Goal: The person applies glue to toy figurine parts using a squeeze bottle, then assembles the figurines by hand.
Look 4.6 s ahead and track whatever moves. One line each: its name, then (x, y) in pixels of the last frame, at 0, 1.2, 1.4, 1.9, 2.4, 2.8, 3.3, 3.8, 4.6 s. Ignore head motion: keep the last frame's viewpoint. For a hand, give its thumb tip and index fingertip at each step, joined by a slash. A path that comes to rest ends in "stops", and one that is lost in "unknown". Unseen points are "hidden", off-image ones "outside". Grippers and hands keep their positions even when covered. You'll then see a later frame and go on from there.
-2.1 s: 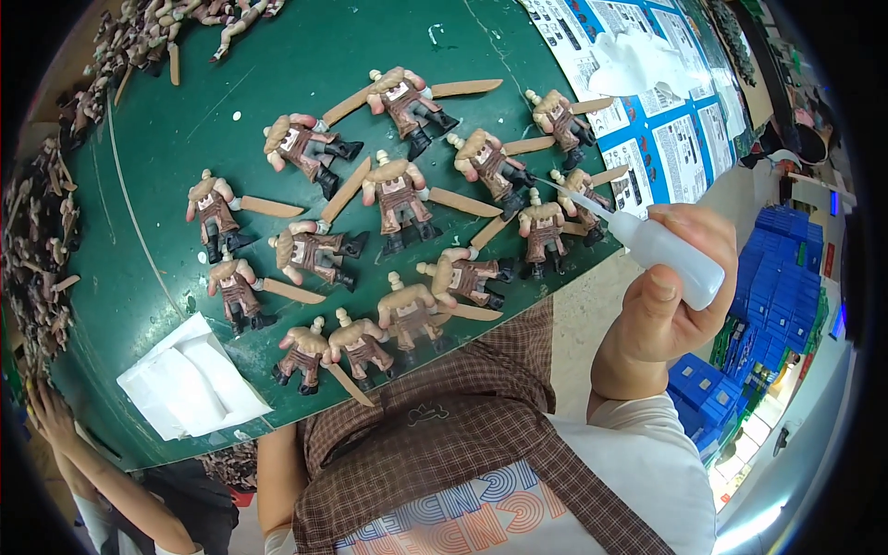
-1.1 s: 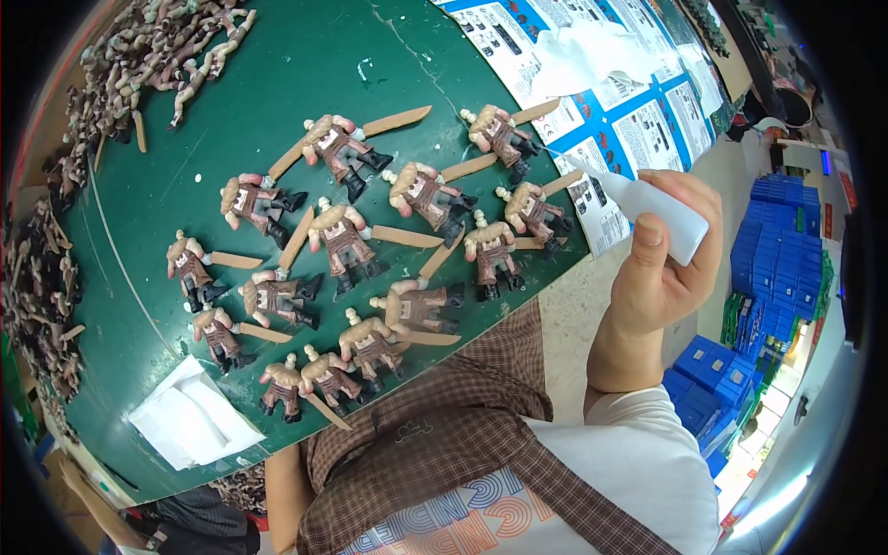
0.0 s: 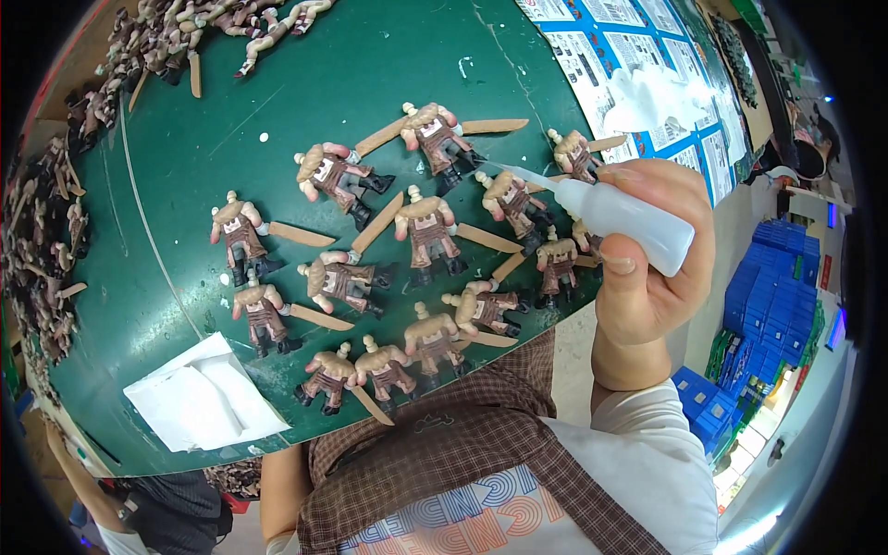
white squeeze glue bottle: (622, 222) (558, 219) (551, 215) (559, 259) (429, 314) (608, 138) (615, 22) (598, 30) (557, 51)
small figurine arms piece: hidden hidden hidden hidden hidden (319, 4) (319, 4) (320, 5) (366, 486)
left hand: (262, 369)/(258, 359) (281, 381)/(273, 369) (282, 381)/(275, 369) (289, 386)/(281, 373) (305, 390)/(295, 378) (309, 313)/(300, 297) (295, 343)/(278, 321) (326, 375)/(284, 349) (334, 472)/(324, 446)
right hand: (566, 250)/(622, 172) (500, 291)/(542, 161) (489, 282)/(530, 161) (486, 379)/(544, 187) (337, 440)/(348, 274) (622, 138)/(587, 59) (593, 22)/(606, 10) outside (412, 461)/(390, 482)

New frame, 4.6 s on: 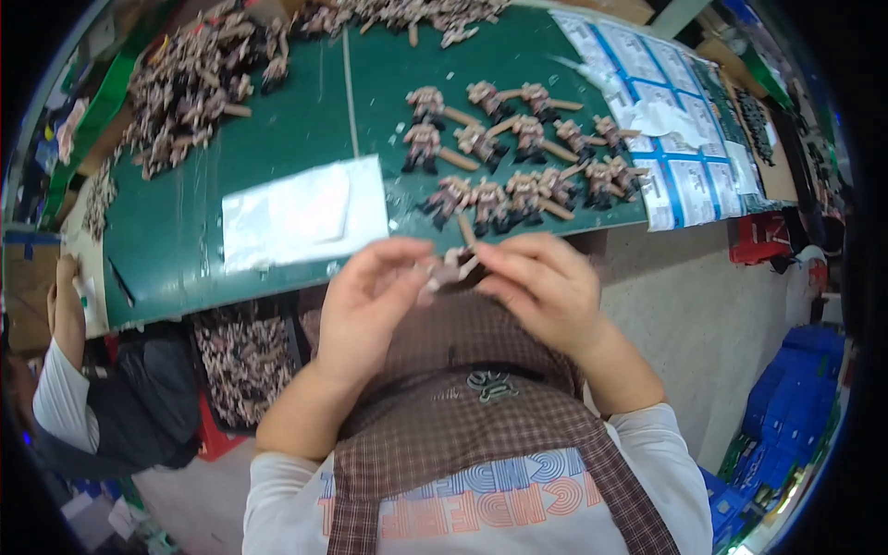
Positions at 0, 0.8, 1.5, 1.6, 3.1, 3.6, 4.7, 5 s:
aproned figurine with sword: (447, 200) (465, 199) (408, 302) (392, 313) (376, 303) (391, 302) (368, 286) (372, 282)
small figurine arms piece: (451, 271) (538, 228) (347, 186) (327, 193) (397, 335) (405, 327) (376, 301) (379, 293)
left hand: (417, 276)/(422, 245) (449, 233)/(457, 173) (437, 341)/(418, 260) (427, 351)/(408, 271) (400, 357)/(366, 252) (417, 352)/(374, 250) (355, 296)/(367, 250) (359, 292)/(368, 249)
right hand: (486, 286)/(481, 250) (550, 249)/(548, 233) (408, 196)/(406, 184) (383, 201)/(381, 190) (439, 324)/(422, 314) (449, 317)/(432, 307) (421, 307)/(405, 288) (419, 301)/(398, 279)

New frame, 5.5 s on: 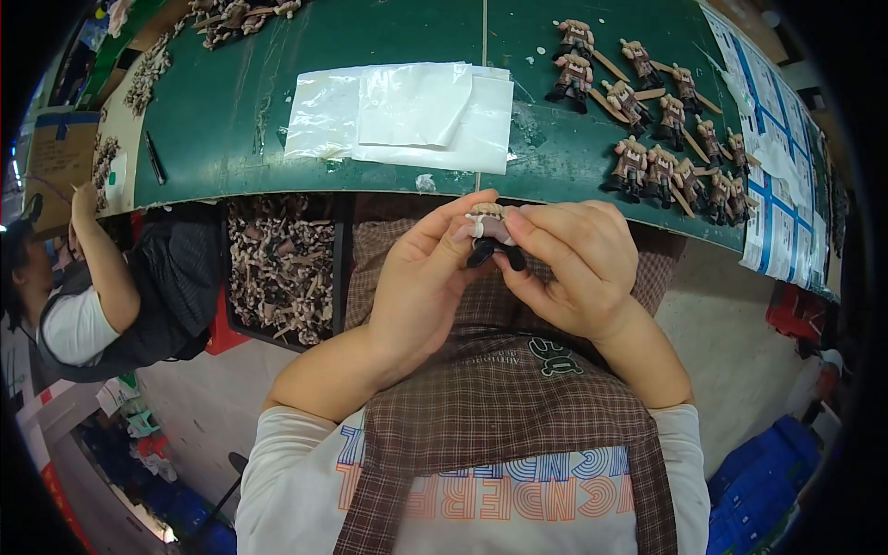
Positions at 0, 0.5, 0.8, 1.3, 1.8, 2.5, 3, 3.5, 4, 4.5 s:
aproned figurine with sword: (490, 226) (471, 257) (353, 262) (291, 334) hidden hidden hidden hidden hidden hidden
small figurine arms piece: (491, 228) (466, 250) (349, 261) hidden hidden hidden hidden hidden hidden hidden
left hand: (466, 223)/(486, 191) (435, 244)/(452, 240) (342, 268)/(336, 256) (303, 335)/(292, 330) (302, 313)/(269, 302) outside outside (556, 113)/(589, 34) (566, 121)/(583, 66) (571, 131)/(568, 62)
right hand: (515, 258)/(513, 218) (485, 277)/(479, 232) (483, 283)/(470, 249) (469, 297)/(458, 273) (470, 307)/(462, 284) (545, 276)/(542, 257) (562, 239)/(561, 223) outside outside outside

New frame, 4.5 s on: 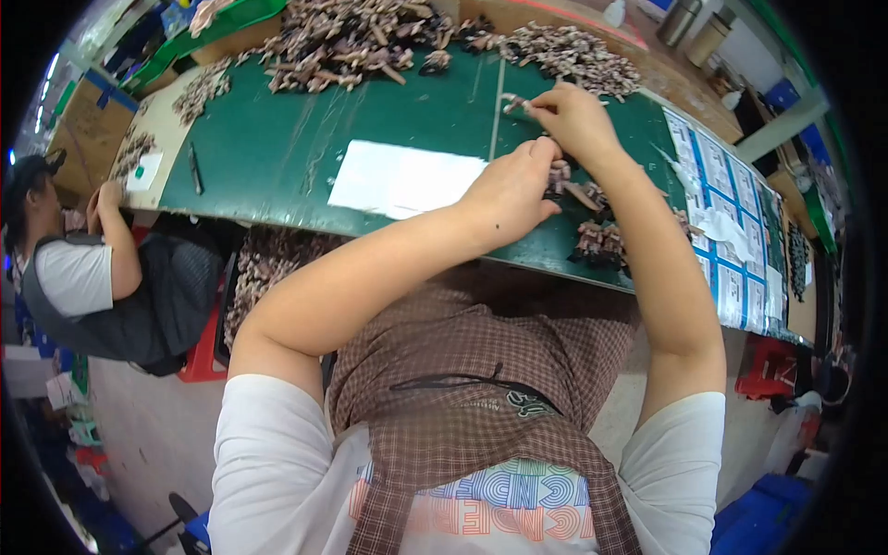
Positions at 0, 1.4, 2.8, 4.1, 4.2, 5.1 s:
aproned figurine with sword: (556, 178) (421, 271) (476, 294) (442, 322) (424, 323) hidden
small figurine arms piece: (518, 104) (433, 162) (488, 333) (446, 313) (426, 316) hidden
left hand: (548, 215)/(551, 163) (425, 303)/(430, 239) (458, 335)/(479, 269) (427, 313)/(444, 309) (402, 310)/(410, 302) (350, 318)/(342, 288)
right hand: (532, 111)/(535, 106) (461, 176)/(463, 172) (523, 344)/(516, 318) (454, 331)/(452, 305) (448, 331)/(443, 296) (588, 145)/(581, 129)

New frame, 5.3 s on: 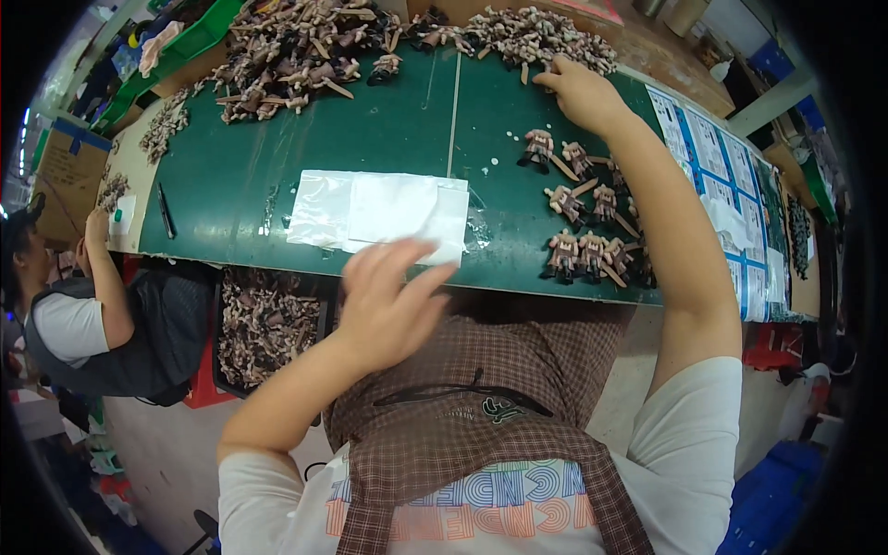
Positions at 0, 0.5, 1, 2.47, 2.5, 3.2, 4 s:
aproned figurine with sword: (537, 147) (508, 185) (469, 235) (362, 316) (364, 315) (408, 325) (403, 319)
small figurine arms piece: (549, 86) (538, 93) (525, 102) (400, 184) (404, 185) (423, 354) (411, 342)
left hand: (428, 298)/(440, 265) (540, 163)/(539, 138) (480, 274)/(484, 205) (379, 350)/(368, 282) (381, 348)/(368, 278) (431, 381)/(413, 282) (391, 332)/(405, 278)
right hand: (559, 93)/(539, 78) (597, 94)/(588, 84) (551, 114)/(547, 109) (434, 205)/(435, 202) (439, 209)/(437, 207) (468, 354)/(453, 340) (458, 351)/(443, 336)

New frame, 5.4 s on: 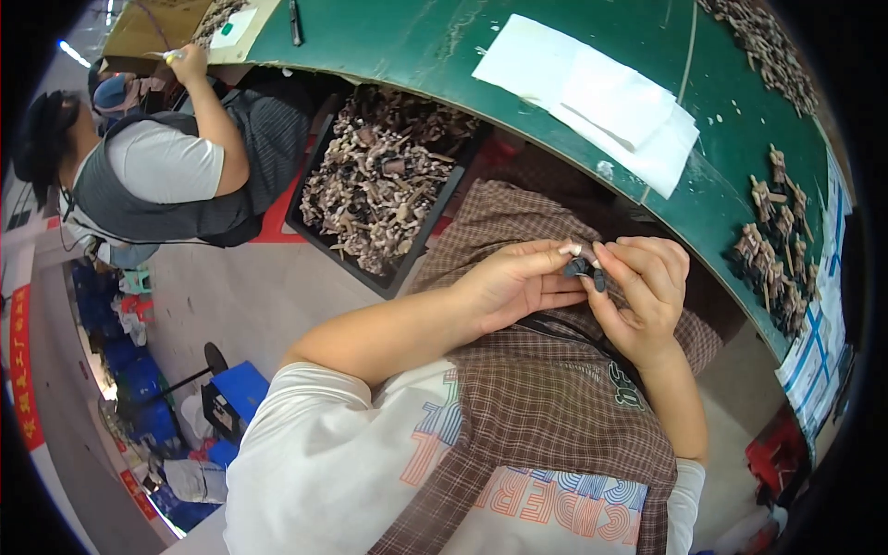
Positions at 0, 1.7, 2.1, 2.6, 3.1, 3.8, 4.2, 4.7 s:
aproned figurine with sword: (751, 247) (733, 233) (706, 216) (626, 252) (625, 207) (662, 247) (686, 262) (667, 220)
small figurine arms piece: hidden (766, 108) (633, 74) (628, 86) (664, 193) (652, 287) (657, 303) (647, 243)
left hand: (561, 244)/(585, 246) (706, 255)/(735, 204) (688, 247)/(706, 186) (605, 306)/(640, 231) (614, 273)/(628, 168) (634, 321)/(666, 204) (639, 303)/(668, 220) (641, 222)/(646, 177)
right hand: (594, 280)/(600, 250) (776, 130)/(776, 125) (672, 102)/(673, 96) (657, 109)/(658, 104) (689, 219)/(698, 195) (674, 309)/(685, 286) (679, 329)/(684, 299) (662, 283)/(678, 249)

